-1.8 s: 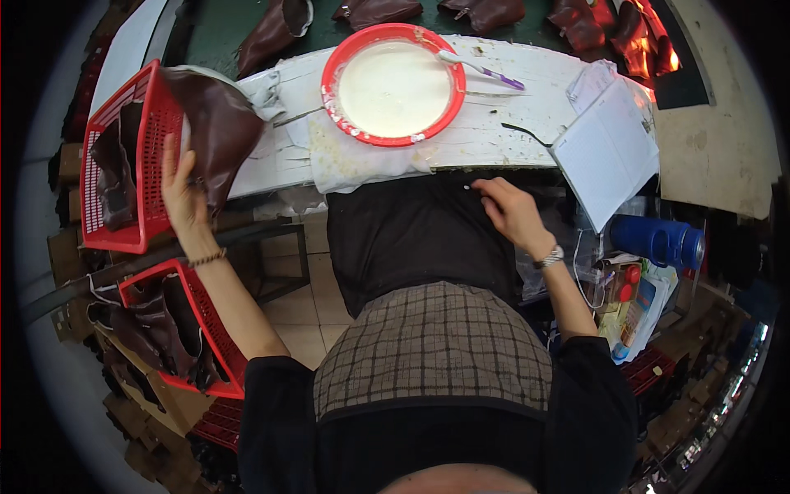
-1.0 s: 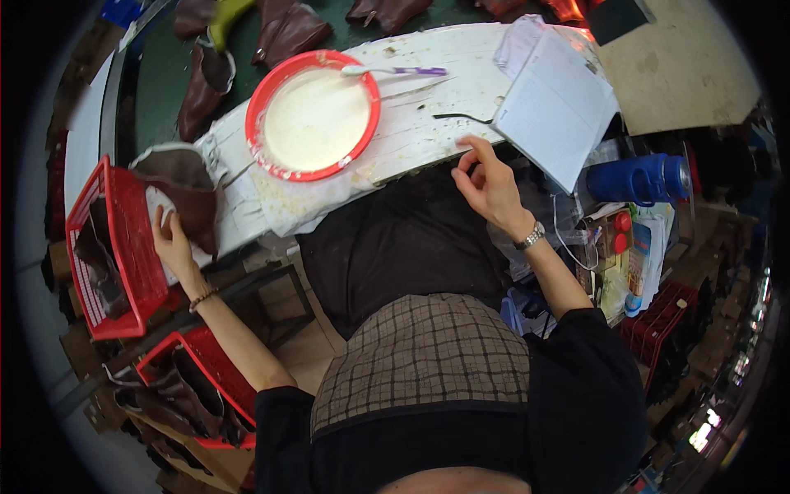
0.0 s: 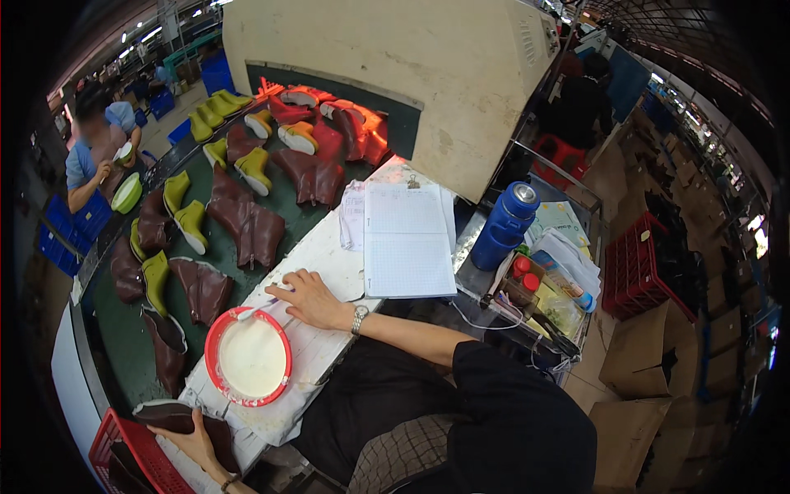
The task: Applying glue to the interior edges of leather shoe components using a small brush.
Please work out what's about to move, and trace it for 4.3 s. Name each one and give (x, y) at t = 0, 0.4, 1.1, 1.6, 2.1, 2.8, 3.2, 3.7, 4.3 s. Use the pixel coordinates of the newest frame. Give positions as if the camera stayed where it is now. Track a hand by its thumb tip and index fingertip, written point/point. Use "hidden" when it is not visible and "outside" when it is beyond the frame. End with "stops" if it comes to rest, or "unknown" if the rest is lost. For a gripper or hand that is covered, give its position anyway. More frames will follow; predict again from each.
white and purple toothbrush: (265, 303) (280, 293) (240, 343) (255, 329) (276, 315) (240, 341) (229, 337) (248, 387) (268, 321)
brown leather boot upper: (191, 432) (183, 438) (235, 427) (184, 428) (189, 418) (204, 399) (193, 392) (154, 395) (209, 431)
left hand: (188, 410)/(148, 423) (182, 442)/(162, 436) (239, 427)/(227, 410) (190, 421)/(170, 412) (239, 446)/(181, 430) (280, 450)/(217, 426) (274, 444)/(217, 425) (216, 406)/(173, 419) outside/(198, 460)
right hand: (295, 309)/(274, 288) (300, 293)/(294, 287) (261, 332)/(247, 327) (273, 325)/(266, 319) (291, 304)/(289, 299) (255, 326)/(244, 320) (249, 326)/(235, 319) (271, 371)/(255, 369) (281, 311)/(278, 306)

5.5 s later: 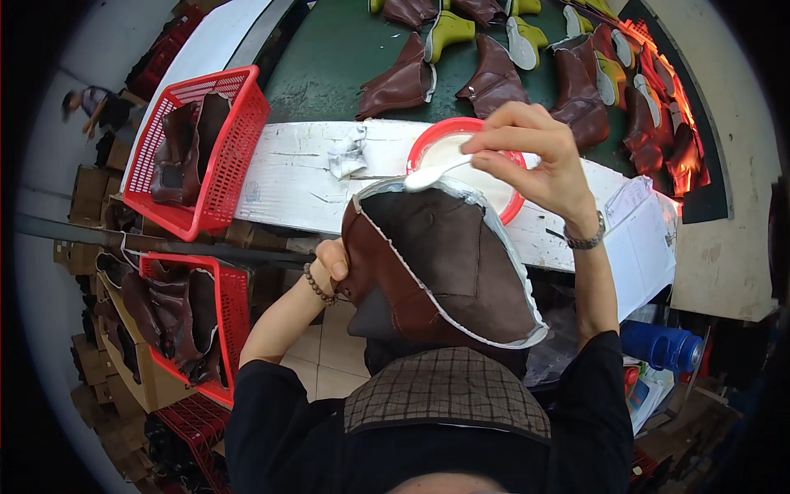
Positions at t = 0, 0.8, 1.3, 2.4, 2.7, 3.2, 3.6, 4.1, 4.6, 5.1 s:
white and purple toothbrush: (457, 164) (560, 161) (562, 167) (567, 166) (538, 180) (530, 192) (504, 167) (500, 172) (478, 172) (524, 183)
brown leather boot upper: (432, 266) (332, 102) (323, 58) (328, 69) stops
brown leather boot upper: (201, 315) (201, 315) (201, 315) (201, 304) (195, 275) (330, 181) (394, 228) (396, 189) (401, 255) (345, 160)
left hand: (326, 288)/(364, 202) (319, 146)/(301, 92) (335, 86)/(314, 55) (180, 298)/(180, 291) (166, 284)/(163, 270) (342, 175)/(322, 138) (386, 214)/(400, 179) (380, 182)/(383, 150) (383, 242)/(398, 215) (360, 203)/(307, 133)
right hand: (481, 162)/(475, 149) (557, 175)/(548, 171) (558, 180)/(551, 175) (568, 177)/(559, 170) (553, 182)/(553, 175) (540, 197)/(545, 191) (514, 173)/(516, 162) (502, 183)/(510, 170) (493, 171)/(494, 159) (534, 187)/(537, 181)

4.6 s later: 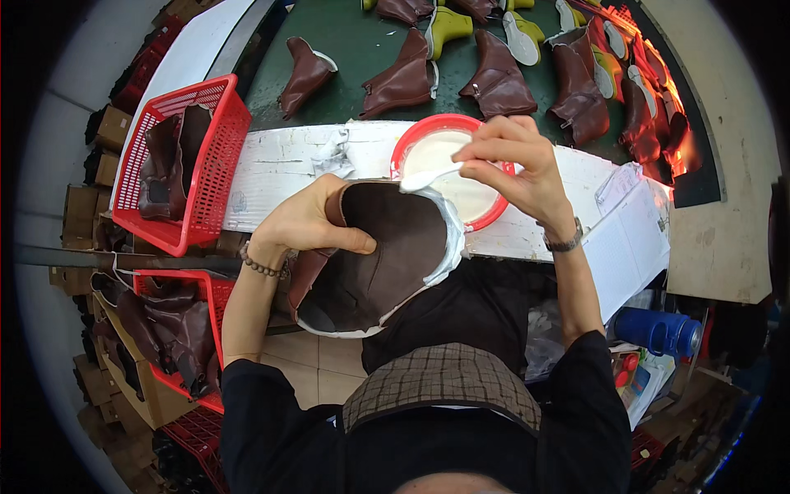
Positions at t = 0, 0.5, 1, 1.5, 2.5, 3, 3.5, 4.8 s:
white and purple toothbrush: (451, 169) (502, 177) (485, 169) (473, 160) (447, 206) (472, 162) (462, 163) (545, 147)
brown leather boot upper: (377, 257) (319, 166) (331, 168) (370, 158) (343, 102) (358, 222) (377, 229) outside
left hand: (361, 244)/(375, 217) (340, 207)/(284, 142) (334, 236)/(294, 168) (369, 256)/(314, 176) (351, 167)/(322, 137) (290, 274)/(300, 206) (301, 263)/(342, 208) (327, 3)/(319, 2)
right hand: (466, 167)/(466, 155) (513, 180)/(516, 173) (496, 174)/(495, 161) (484, 166)/(485, 152) (460, 217)/(457, 202) (488, 169)/(484, 154) (482, 165)/(479, 152) (549, 160)/(538, 159)

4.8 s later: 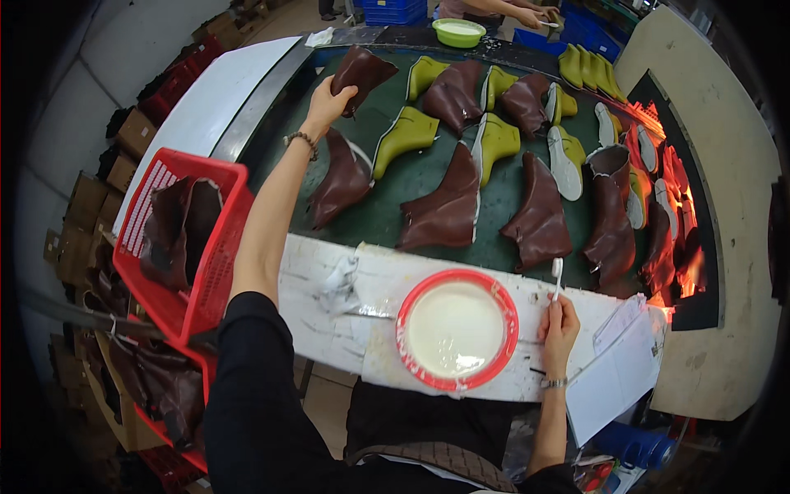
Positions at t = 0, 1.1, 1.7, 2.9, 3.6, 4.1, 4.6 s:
white and purple toothbrush: (557, 287) (528, 270) (509, 332) (441, 362) (511, 329) (445, 365) (472, 357)
brown leather boot upper: (362, 77) (359, 236) stops
brown leather boot upper: (197, 228) (147, 250) (285, 312) (350, 344) (341, 302) (361, 309) (376, 316)
left hand: (355, 86)/(347, 81) (158, 248)/(136, 214) (257, 281)/(253, 252) (338, 306)/(340, 284) (336, 370)/(317, 289) (352, 371)/(319, 326) (376, 380)/(302, 358)
right hand: (558, 301)/(548, 297) (532, 282)/(520, 278) (516, 335)/(520, 328) (451, 364)/(458, 356) (518, 336)/(523, 329) (460, 369)/(460, 361) (480, 361)/(485, 352)

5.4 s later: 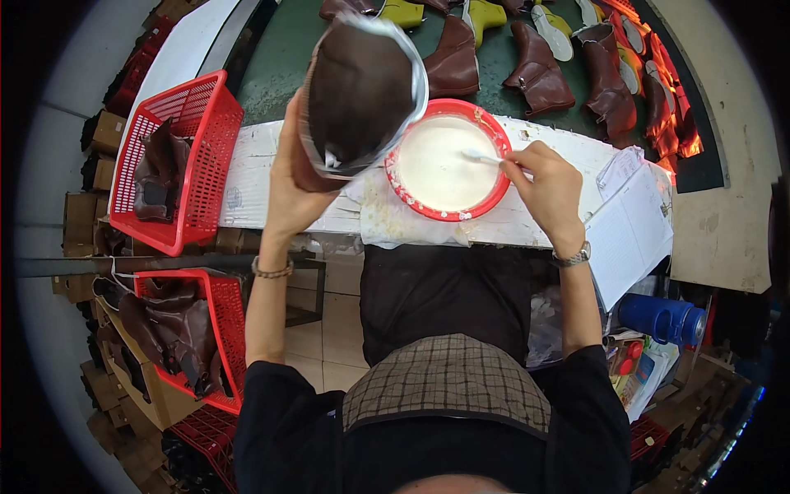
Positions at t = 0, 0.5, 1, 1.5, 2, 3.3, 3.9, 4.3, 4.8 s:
white and purple toothbrush: (496, 162) (492, 142) (458, 130) (429, 136) (494, 151) (541, 134) (541, 133) (548, 136) (542, 144)
brown leather boot upper: (358, 99) (338, 178) (400, 214) (411, 219) (345, 173) (292, 67) stops
brown leather boot upper: (191, 336) (191, 336) (191, 336) (191, 336) (191, 336) (204, 340) (153, 319) (165, 178) (165, 178)
left hand: (345, 176)/(318, 107) (285, 248)/(294, 178) (320, 266)/(361, 213) (330, 262)/(368, 227) (302, 217)/(303, 171) (210, 364)/(190, 347) (140, 356)/(122, 336) (122, 266)/(121, 254) (153, 365)/(144, 358)
right hand: (506, 164)/(511, 159) (500, 148)/(496, 136) (479, 130)/(474, 120) (450, 142)/(443, 128) (508, 157)/(504, 144) (543, 142)/(534, 146) (544, 142)/(537, 147) (548, 143)/(541, 148) (543, 158)/(538, 162)

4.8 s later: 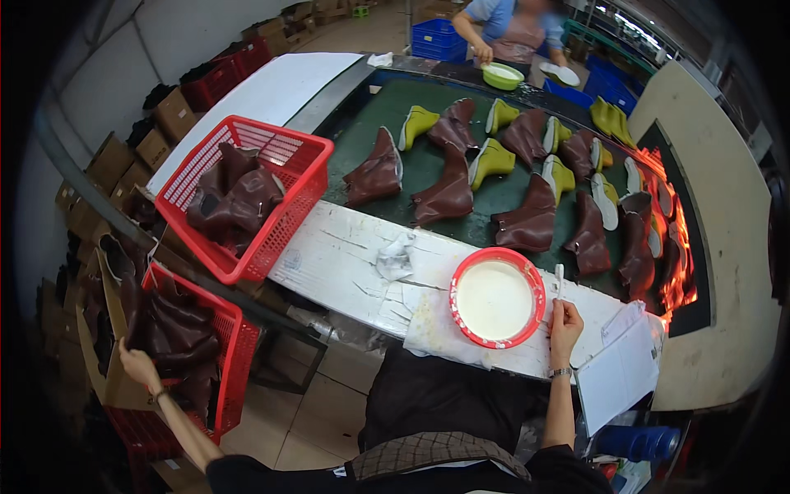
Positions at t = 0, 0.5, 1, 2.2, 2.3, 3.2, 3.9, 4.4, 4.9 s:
white and purple toothbrush: (559, 291) (563, 278) (529, 312) (523, 295) (529, 305) (509, 306) (510, 317) (531, 303) (522, 295)
brown leather boot upper: (133, 309) (324, 278) (350, 260) (415, 266) (409, 255) (431, 256) (453, 238) (396, 247) (401, 282)
left hand: (128, 350)/(122, 338) (279, 295)/(278, 273) (362, 257)/(332, 216) (419, 255)/(405, 224) (411, 266)/(384, 215) (386, 301)/(394, 252) (409, 284)/(408, 245) (356, 299)/(360, 293) (335, 306)/(340, 278)
right hand: (558, 303)/(553, 306) (563, 291)/(555, 287) (538, 316)/(540, 310) (533, 304)/(533, 297) (538, 306)/(539, 301) (515, 312)/(518, 303) (523, 322)/(526, 311) (541, 304)/(542, 299) (535, 301)/(537, 292)

